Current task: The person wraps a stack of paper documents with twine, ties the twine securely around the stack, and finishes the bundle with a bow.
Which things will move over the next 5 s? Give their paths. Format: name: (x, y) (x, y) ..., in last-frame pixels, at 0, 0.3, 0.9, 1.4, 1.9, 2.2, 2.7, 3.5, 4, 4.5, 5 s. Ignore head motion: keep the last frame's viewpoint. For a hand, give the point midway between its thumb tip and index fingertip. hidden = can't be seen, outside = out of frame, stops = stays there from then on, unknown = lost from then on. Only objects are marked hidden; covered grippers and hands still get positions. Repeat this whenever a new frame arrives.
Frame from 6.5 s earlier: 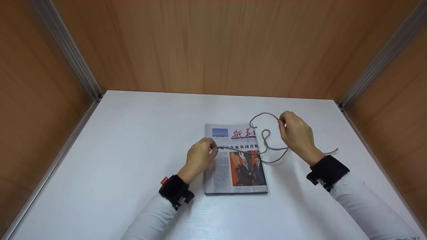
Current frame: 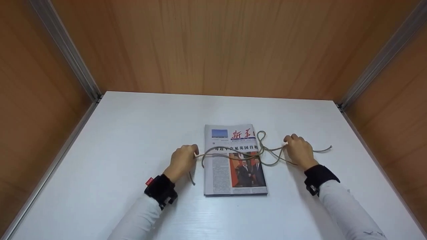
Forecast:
length of twine: hidden (248, 156) (244, 154) (239, 152) (239, 154) (238, 154) (238, 154) (237, 153) (236, 150) (235, 154) (236, 154)

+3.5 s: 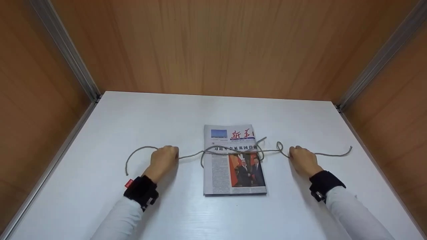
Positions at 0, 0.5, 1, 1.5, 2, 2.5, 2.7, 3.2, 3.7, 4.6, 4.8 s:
length of twine: (237, 153) (235, 150) (235, 154) (235, 154) (235, 154) (234, 155) (234, 156) (233, 157) (233, 158) stops
left hand: (172, 158) (153, 157) (142, 160) (175, 155) (194, 157) (185, 157) (177, 156) (163, 155) (162, 156) (199, 167) (205, 171)
right hand: (289, 157) (302, 156) (316, 157) (284, 149) (262, 151) (269, 149) (271, 150) (271, 150) (271, 151) (260, 146) (256, 146)

